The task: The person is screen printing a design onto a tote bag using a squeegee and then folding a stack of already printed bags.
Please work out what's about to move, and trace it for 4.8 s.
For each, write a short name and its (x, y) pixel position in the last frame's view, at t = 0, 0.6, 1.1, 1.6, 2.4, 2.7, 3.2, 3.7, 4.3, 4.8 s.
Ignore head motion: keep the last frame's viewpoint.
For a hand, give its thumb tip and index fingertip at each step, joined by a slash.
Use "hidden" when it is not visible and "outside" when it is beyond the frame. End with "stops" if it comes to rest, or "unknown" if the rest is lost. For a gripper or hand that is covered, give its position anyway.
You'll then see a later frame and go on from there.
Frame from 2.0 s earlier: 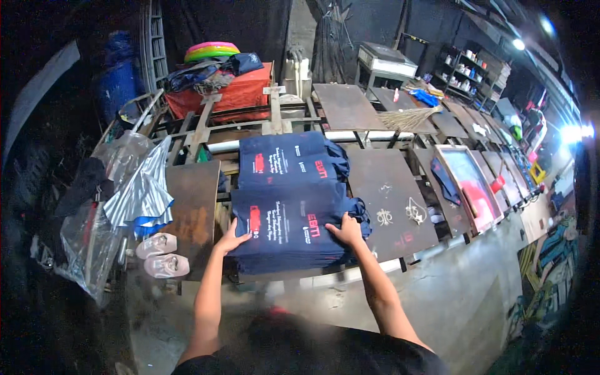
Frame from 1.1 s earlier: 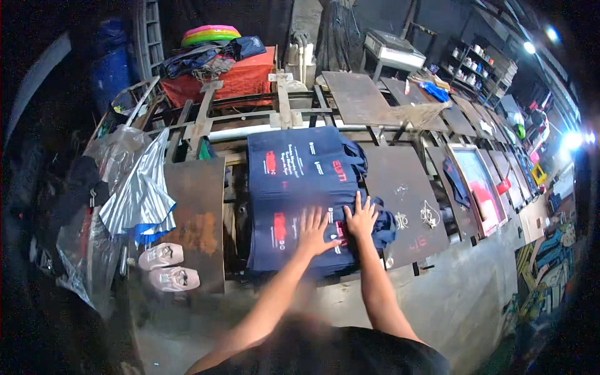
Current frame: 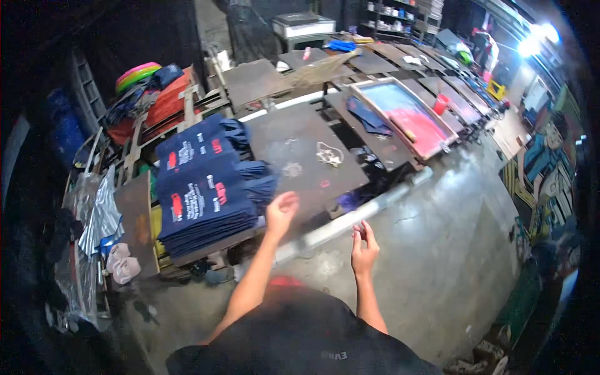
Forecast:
left hand: (296, 204)/(293, 193) (419, 202)/(422, 198) (466, 191)/(466, 193) (483, 185)/(488, 194) (500, 169)/(499, 169) (506, 153)/(505, 151) (503, 138)/(502, 139) (507, 125)/(507, 126) (508, 122)/(507, 124) (500, 107)/(499, 109)
right hand: (357, 233)/(363, 221) (433, 243)/(438, 237) (472, 201)/(476, 197) (491, 198)/(485, 199) (506, 177)/(503, 180) (510, 158)/(508, 159) (506, 142)/(504, 144) (513, 129)/(512, 130) (511, 127)/(510, 128) (506, 110)/(505, 111)

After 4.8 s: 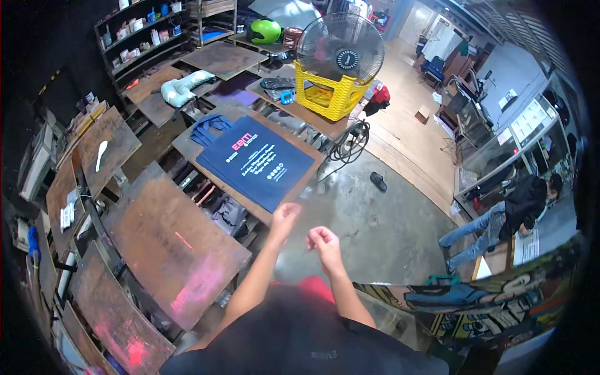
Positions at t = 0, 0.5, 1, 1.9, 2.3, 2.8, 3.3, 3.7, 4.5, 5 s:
navy printed tote bag: (255, 161) (255, 161) (255, 161) (253, 159) (249, 162) (253, 147) (246, 127) (233, 118) (230, 123) (206, 129)
left hand: (298, 207)/(299, 206) (273, 195)/(263, 190) (274, 200)/(263, 194) (283, 194)/(263, 194) (281, 187)/(258, 190) (275, 148)/(266, 163) (263, 127)/(263, 145) (252, 122)/(254, 140) (244, 127)/(247, 143) (248, 132)/(246, 133)
right hand: (314, 228)/(311, 232) (308, 176)/(309, 175) (306, 168)/(308, 160) (298, 155)/(295, 152) (292, 162)/(291, 161) (292, 166)/(300, 162) (290, 155)/(301, 157) (284, 145)/(294, 150) (280, 158)/(286, 161) (276, 119)/(277, 124)

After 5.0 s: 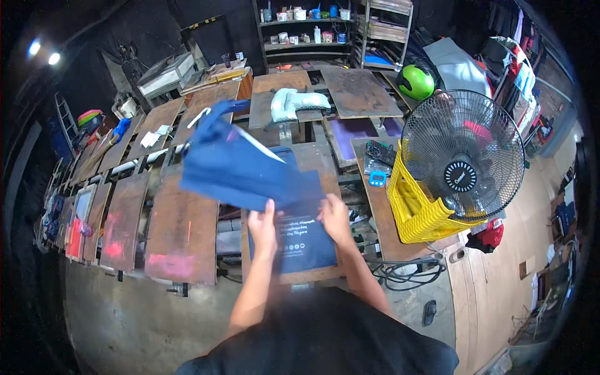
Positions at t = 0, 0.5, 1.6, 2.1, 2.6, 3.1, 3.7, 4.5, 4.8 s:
navy printed tote bag: (239, 171) (289, 209) (299, 225) (288, 231) (281, 239) (218, 244) (217, 266) (278, 283) (303, 279)
left hand: (266, 200)/(271, 198) (303, 228)/(298, 215) (329, 255)/(325, 237) (306, 239)/(304, 238) (266, 254)/(265, 246) (189, 251)/(184, 233) (191, 250)/(187, 241) (285, 249)/(285, 244) (311, 244)/(310, 243)
right hand: (321, 202)/(320, 208) (320, 199)/(322, 193) (364, 222)/(365, 221) (334, 234)/(343, 228) (279, 215)/(282, 215) (193, 256)/(196, 252) (197, 253)/(192, 247) (293, 250)/(299, 252) (321, 249)/(324, 252)

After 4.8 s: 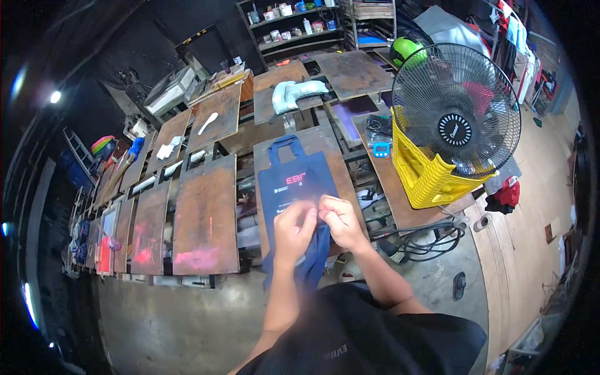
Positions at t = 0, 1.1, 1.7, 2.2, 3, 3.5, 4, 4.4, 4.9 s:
navy printed tote bag: (313, 248) (294, 230) (253, 224) (234, 221) (251, 210) (255, 238) (269, 227) (284, 223) (288, 223)
left hand: (312, 210)/(311, 208) (282, 201)/(281, 195) (223, 200)/(222, 196) (181, 207)/(181, 203) (227, 206)/(224, 197) (257, 202)/(255, 191) (265, 186)/(263, 175) (291, 187)/(289, 178) (295, 187)/(295, 184)
right hand: (322, 213)/(326, 216) (293, 200)/(297, 196) (246, 203)/(249, 188) (277, 190)/(287, 183) (267, 205)/(275, 214) (258, 222)/(268, 220) (283, 204)/(295, 210) (301, 185)/(301, 178) (307, 189)/(305, 185)

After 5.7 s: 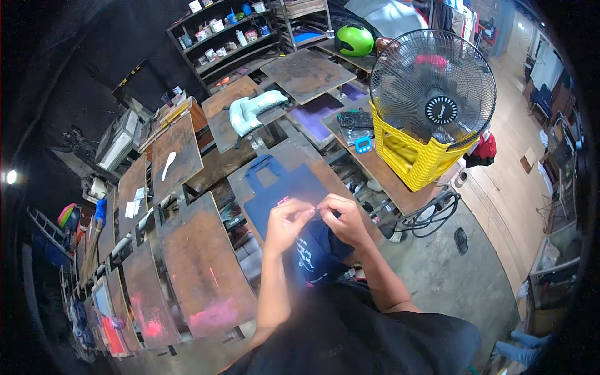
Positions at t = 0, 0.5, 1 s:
navy printed tote bag: (316, 248) (315, 247) (305, 254)
left hand: (312, 213)/(311, 210) (309, 207)/(306, 204) (280, 220)/(278, 223)
right hand: (323, 212)/(320, 211) (321, 203)/(320, 198) (298, 226)/(302, 214)

